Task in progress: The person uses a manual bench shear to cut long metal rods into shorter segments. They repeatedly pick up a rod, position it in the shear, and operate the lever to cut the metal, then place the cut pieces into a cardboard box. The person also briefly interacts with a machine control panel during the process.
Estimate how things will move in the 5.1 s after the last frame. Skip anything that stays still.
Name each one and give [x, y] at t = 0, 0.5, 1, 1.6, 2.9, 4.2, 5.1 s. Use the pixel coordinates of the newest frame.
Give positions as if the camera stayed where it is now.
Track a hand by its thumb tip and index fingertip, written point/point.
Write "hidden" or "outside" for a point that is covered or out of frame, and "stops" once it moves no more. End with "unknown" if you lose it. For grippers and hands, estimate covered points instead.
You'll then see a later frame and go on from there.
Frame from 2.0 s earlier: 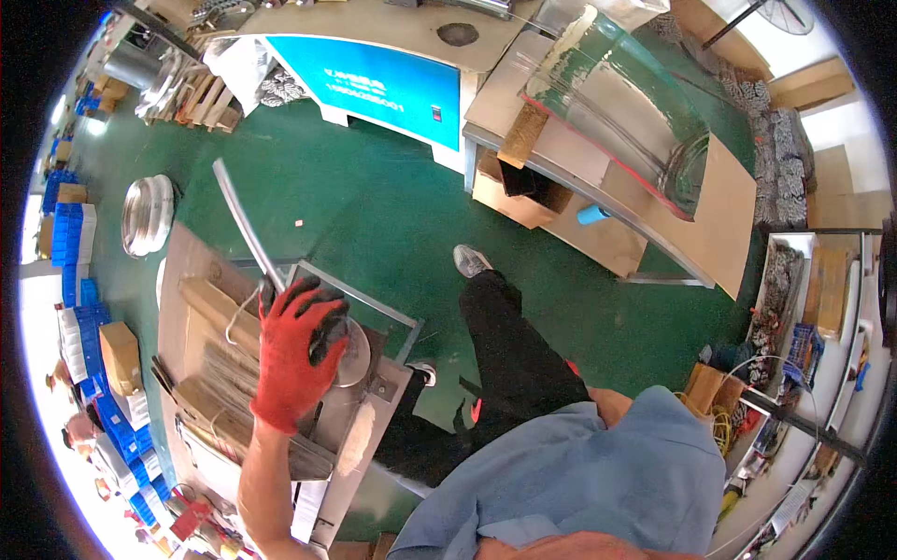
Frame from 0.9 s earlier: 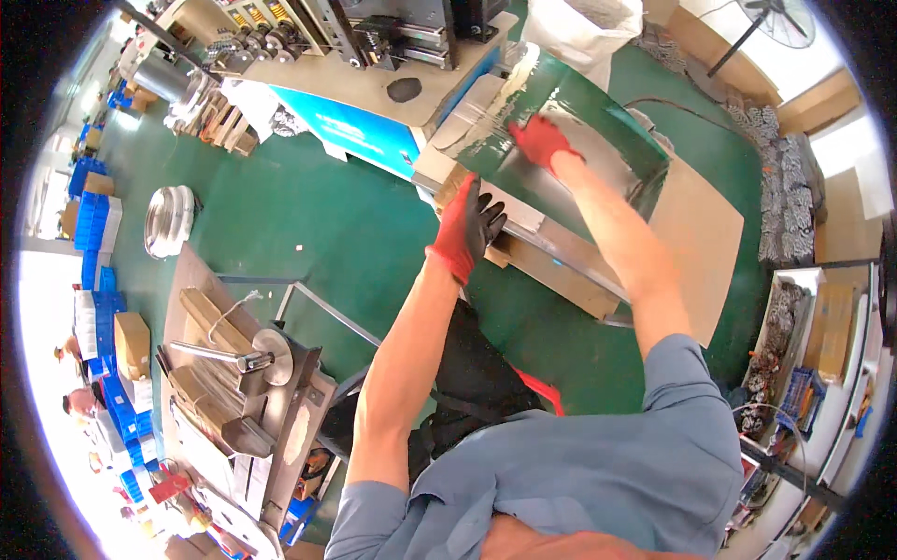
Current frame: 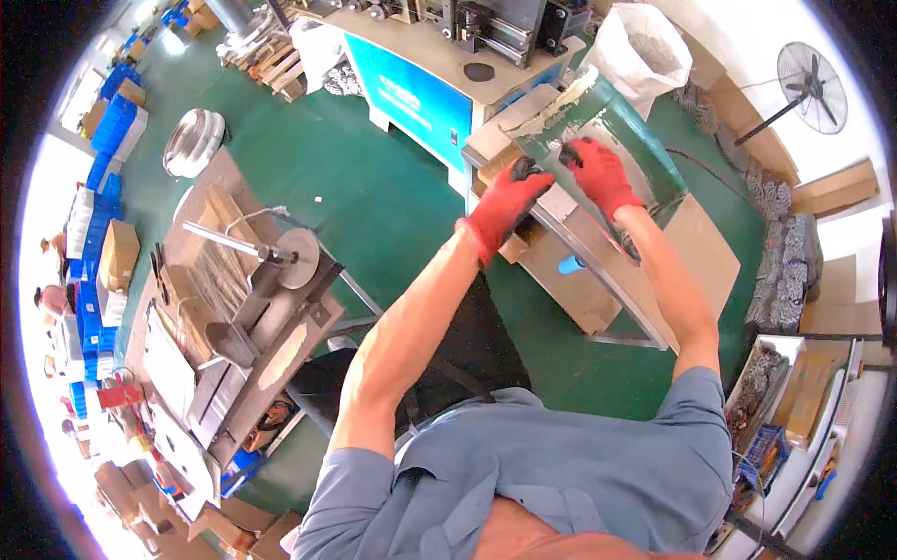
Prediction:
bundle of thin metal rods: [561, 168] [258, 179] [135, 323] [138, 281] [218, 253] [291, 254] [296, 247]
left hand: [545, 175]/[545, 164] [367, 205]/[345, 174] [219, 289]/[218, 269] [262, 293]/[249, 276] [234, 294]/[226, 272] [275, 297]/[266, 286] [271, 294]/[261, 284]
right hand: [567, 157]/[569, 147] [339, 41]/[326, 39] [101, 247]/[102, 237] [103, 276]/[65, 228] [176, 220]/[132, 229] [339, 198]/[330, 193] [330, 213]/[324, 210]

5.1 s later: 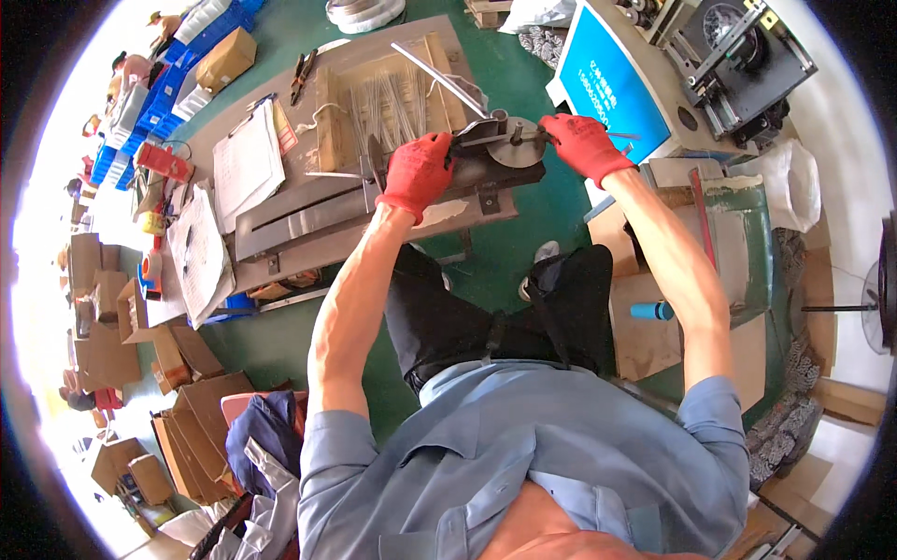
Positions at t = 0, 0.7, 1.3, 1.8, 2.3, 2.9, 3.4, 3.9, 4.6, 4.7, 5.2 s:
long silver lever handle: [440, 78] [436, 71] [449, 167] [463, 266] [411, 221] [416, 209] [466, 252] [664, 143] stops
bundle of thin metal rods: [526, 136] [519, 135] [515, 140] [495, 142] [478, 152] [462, 157] [478, 170] [510, 139] [545, 138] [550, 139] [538, 140]
left hand: [451, 156]/[447, 142] [450, 159]/[445, 144] [450, 156]/[446, 141] [449, 152]/[448, 145] [455, 153]/[455, 146] [462, 152]/[462, 146] [464, 158]/[463, 149] [483, 123]/[483, 123] [546, 120]/[551, 119] [555, 122]/[563, 124] [546, 116]/[559, 133]
right hand: [556, 135]/[551, 129] [540, 139]/[467, 107] [543, 158]/[550, 148] [492, 162]/[488, 176] [483, 148]/[473, 159] [496, 144]/[481, 149] [513, 165]/[507, 181] [581, 92]/[562, 90] [590, 25]/[562, 41] [596, 21]/[564, 41] [593, 12]/[559, 38]

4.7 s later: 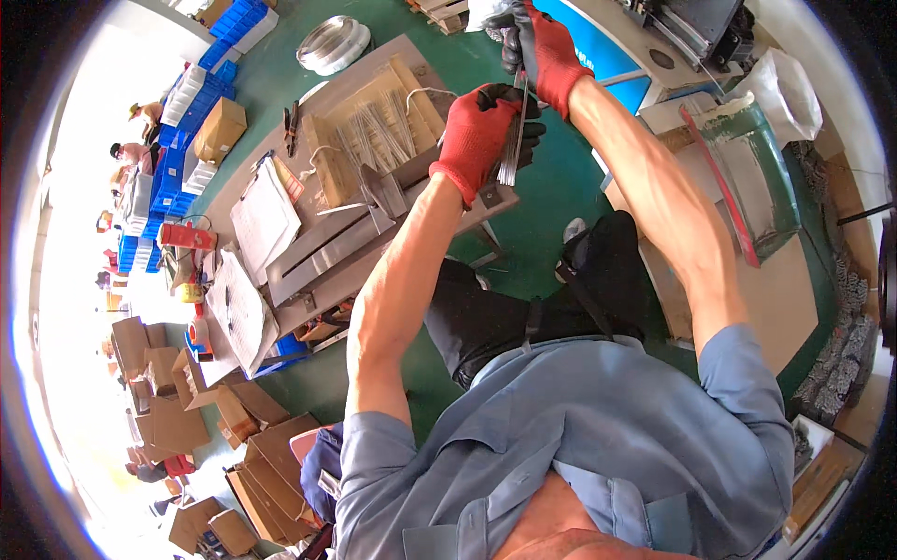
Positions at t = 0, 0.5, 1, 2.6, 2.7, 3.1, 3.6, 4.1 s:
bundle of thin metal rods: [519, 119] [507, 123] [373, 114] hidden hidden hidden hidden hidden
thin metal wrench: [342, 209] [342, 209] [342, 209] [369, 223] [373, 223] [372, 225] [383, 224] [383, 221]
left hand: [516, 101]/[526, 101] [503, 100]/[523, 110] [337, 159]/[342, 127] [384, 208]/[389, 201] [384, 208]/[389, 201] [386, 203]/[385, 201] stops
right hand: outside/[500, 25] outside/[492, 24] [479, 73]/[475, 61] [359, 220]/[367, 225] [358, 219]/[367, 225] [356, 219]/[375, 226] [389, 247]/[408, 258] [400, 247]/[415, 241]

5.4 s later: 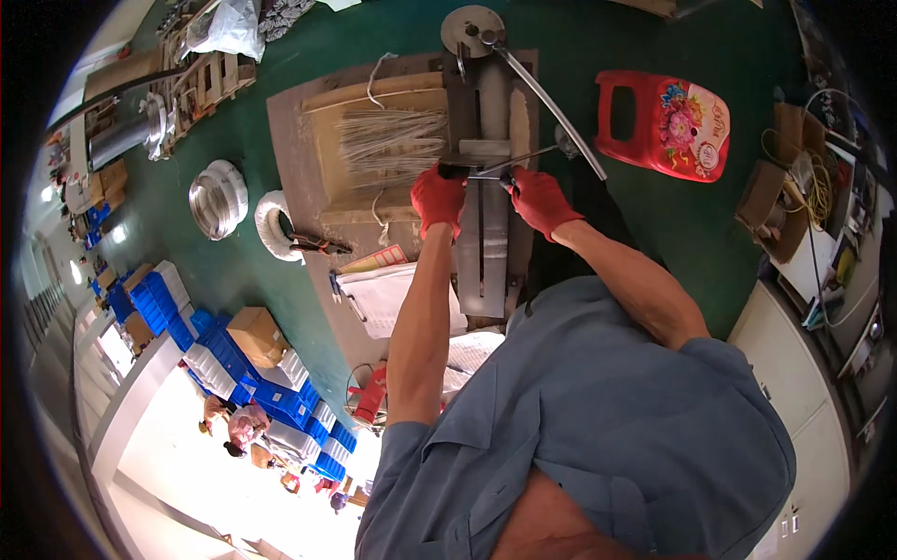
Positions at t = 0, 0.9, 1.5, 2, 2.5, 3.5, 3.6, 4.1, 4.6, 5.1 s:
thin metal wrench: [491, 176] [490, 176] [490, 176] [490, 175] [491, 176] [491, 176] [491, 175] [487, 182] [471, 194] [464, 204]
left hand: [461, 171]/[457, 175] [460, 171]/[455, 175] [459, 171]/[455, 175] [459, 172]/[456, 175] [460, 173]/[453, 174] [462, 169]/[454, 172] [463, 169]/[454, 171] [463, 165]/[454, 168] [460, 165]/[450, 168] [426, 141]/[403, 129]
right hand: [508, 187]/[516, 182] [510, 186]/[515, 181] [508, 185]/[514, 179] [508, 185]/[514, 178] [508, 185]/[513, 178] [520, 168]/[522, 148] [519, 168]/[524, 153] [503, 195]/[508, 192] [465, 199]/[472, 199] [599, 124]/[613, 109]

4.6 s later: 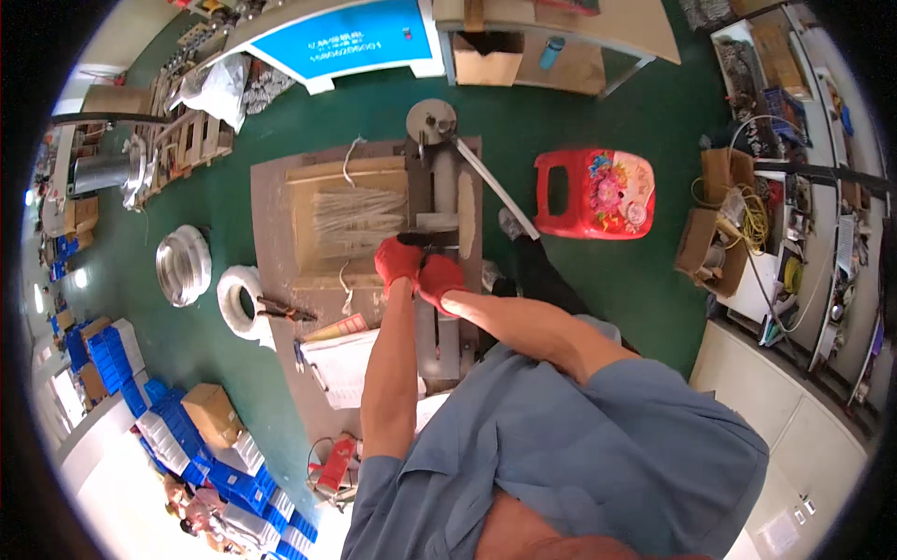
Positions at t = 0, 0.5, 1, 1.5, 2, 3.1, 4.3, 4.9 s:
long silver lever handle: [498, 188] [498, 188] [492, 91] [359, 113] [370, 180] hidden hidden hidden
left hand: [415, 240]/[406, 244] [387, 215]/[368, 204] [481, 103]/[457, 83] [372, 105]/[353, 115] [334, 150]/[333, 168] [224, 109]/[228, 113] [219, 110]/[221, 111] [219, 117]/[221, 121]
right hand: [419, 270]/[425, 271] [533, 196]/[545, 182] [555, 70]/[554, 67] [563, 29]/[559, 28] outside outside unknown

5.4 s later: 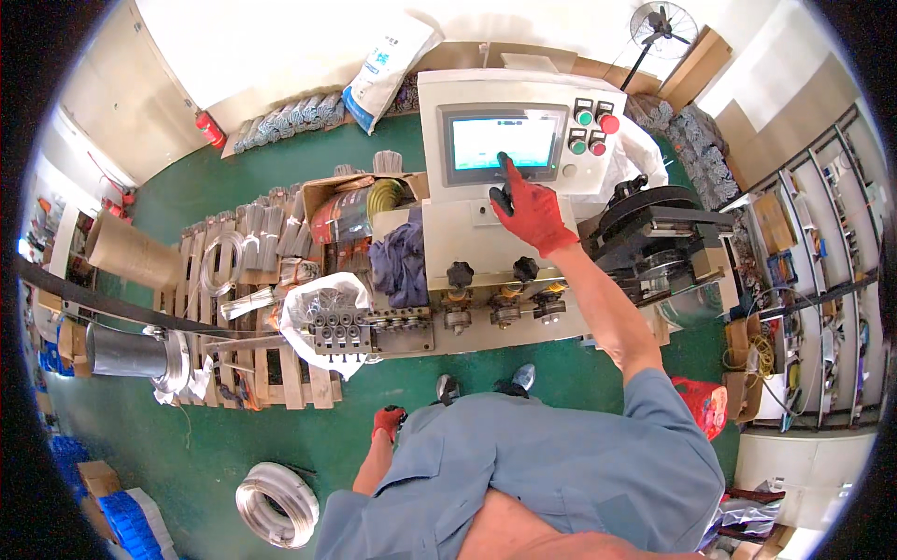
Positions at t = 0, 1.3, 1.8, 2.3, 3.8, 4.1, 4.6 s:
left hand: [402, 410]/[404, 411] [404, 401]/[406, 401] [465, 404]/[458, 405] [522, 375]/[515, 374] [664, 455]/[654, 448] [666, 450]/[657, 444] [658, 438]/[647, 441]
right hand: [496, 196]/[507, 154] [547, 394]/[554, 383] [613, 406]/[615, 405] [654, 389]/[655, 390] [666, 351]/[665, 345] [657, 346]/[655, 339] [665, 359]/[661, 354]

